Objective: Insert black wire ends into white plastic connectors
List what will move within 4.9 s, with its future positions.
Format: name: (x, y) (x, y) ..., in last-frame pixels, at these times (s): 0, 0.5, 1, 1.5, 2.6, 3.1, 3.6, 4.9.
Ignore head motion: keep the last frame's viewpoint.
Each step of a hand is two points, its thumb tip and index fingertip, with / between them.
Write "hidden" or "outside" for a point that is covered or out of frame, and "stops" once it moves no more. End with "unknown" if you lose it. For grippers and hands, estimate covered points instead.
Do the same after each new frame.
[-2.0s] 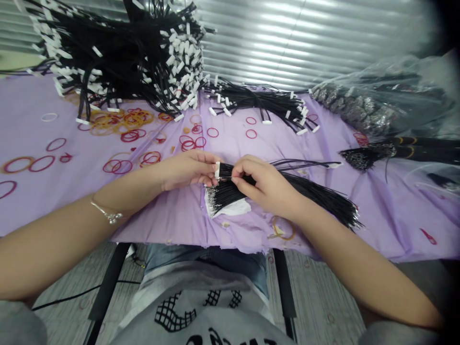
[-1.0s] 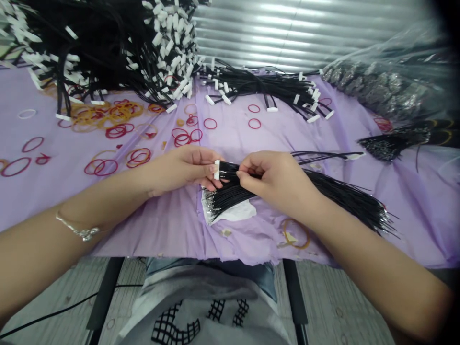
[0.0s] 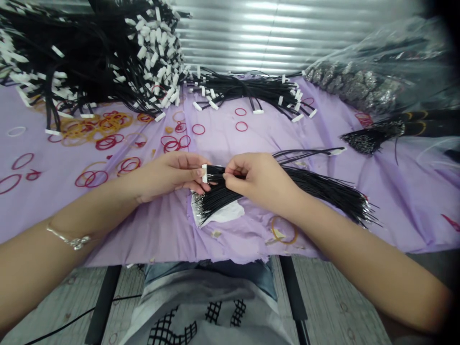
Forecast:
right hand: (228, 178)/(228, 184) (229, 178)/(228, 184) (230, 180)/(229, 185) (229, 178)/(227, 184) (226, 180)/(226, 187) (221, 177)/(220, 185) (217, 178)/(217, 187) (223, 172)/(223, 176)

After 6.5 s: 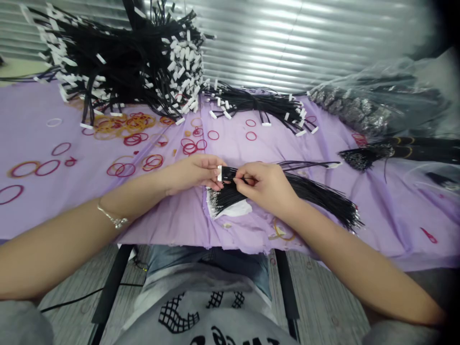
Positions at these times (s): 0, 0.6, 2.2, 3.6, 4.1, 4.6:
left hand: (226, 176)/(229, 174) (227, 176)/(228, 176) (261, 204)/(262, 176) (376, 246)/(333, 131) unknown
right hand: (238, 181)/(237, 184) (231, 179)/(230, 183) outside unknown

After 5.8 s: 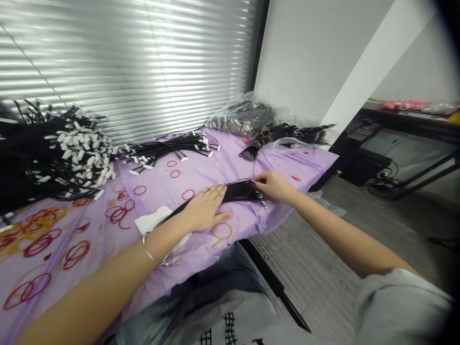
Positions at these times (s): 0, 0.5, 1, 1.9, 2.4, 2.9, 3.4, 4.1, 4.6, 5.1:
thick bundle of black wires with metal tips: (229, 193) (229, 193) (229, 193) (229, 193) (229, 193) (229, 193) (220, 198) (222, 196) (200, 205) (200, 205)
single black wire: (241, 181) (239, 181) (262, 176) (263, 183) (266, 184) hidden hidden hidden hidden hidden
left hand: (232, 215)/(226, 188) (232, 215)/(226, 189) (232, 216)/(226, 189) (268, 196)/(262, 183) (262, 189)/(256, 175) (228, 203)/(226, 185) (226, 203)/(228, 189) (223, 204)/(226, 192) (206, 302)/(216, 271) (122, 198)/(147, 197)
right hand: (256, 183)/(255, 187) (257, 181)/(259, 186) (285, 166)/(285, 169) (272, 180)/(270, 183) (289, 170)/(288, 154) (268, 188)/(268, 176) (251, 187)/(247, 177) (253, 182)/(249, 174) (175, 151)/(177, 148) (170, 123)/(170, 119)

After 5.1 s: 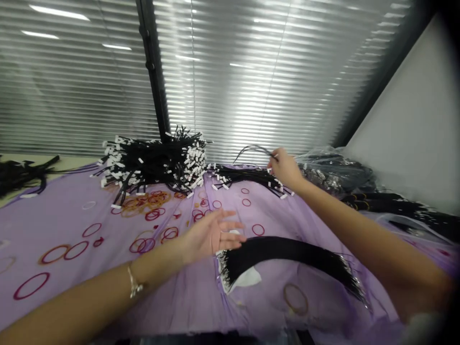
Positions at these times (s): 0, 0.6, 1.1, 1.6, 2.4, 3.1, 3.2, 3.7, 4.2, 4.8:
black wire harness with white connectors: (257, 148) (261, 202) (251, 206) (249, 222) (256, 224) (243, 228) (249, 225) (257, 226) (259, 231) (260, 230)
left hand: (225, 209)/(236, 215) (225, 215)/(235, 216) (234, 233)/(239, 228) (231, 231)/(247, 235) (223, 254)/(229, 233) (226, 217)/(227, 223) (230, 220)/(231, 225) (231, 228)/(231, 229) (233, 234)/(233, 233) (229, 231)/(229, 231)
right hand: (268, 160)/(267, 156) (298, 196)/(298, 194) (254, 170)/(254, 170) (242, 168)/(243, 165) (253, 154)/(255, 152) (246, 240)/(229, 219) (262, 232)/(240, 214) (248, 244)/(244, 244) (241, 263)/(236, 260) (238, 259)/(237, 261)

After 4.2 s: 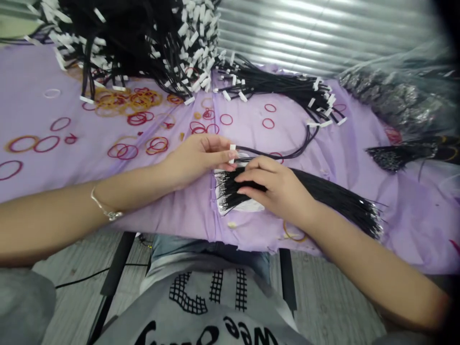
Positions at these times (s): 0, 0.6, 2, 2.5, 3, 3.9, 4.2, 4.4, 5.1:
black wire harness with white connectors: (280, 156) (280, 157) (296, 155) (296, 156) stops
left hand: (238, 156)/(239, 155) (234, 152)/(233, 151) (245, 170)/(242, 170) (247, 175)/(246, 175) stops
right hand: (242, 189)/(236, 185) (238, 185)/(237, 186) (254, 171)/(257, 181) (256, 174)/(259, 182) (256, 174)/(256, 182) (255, 175)/(255, 182) (253, 175)/(252, 182) (251, 176)/(250, 182) (254, 175)/(254, 183)

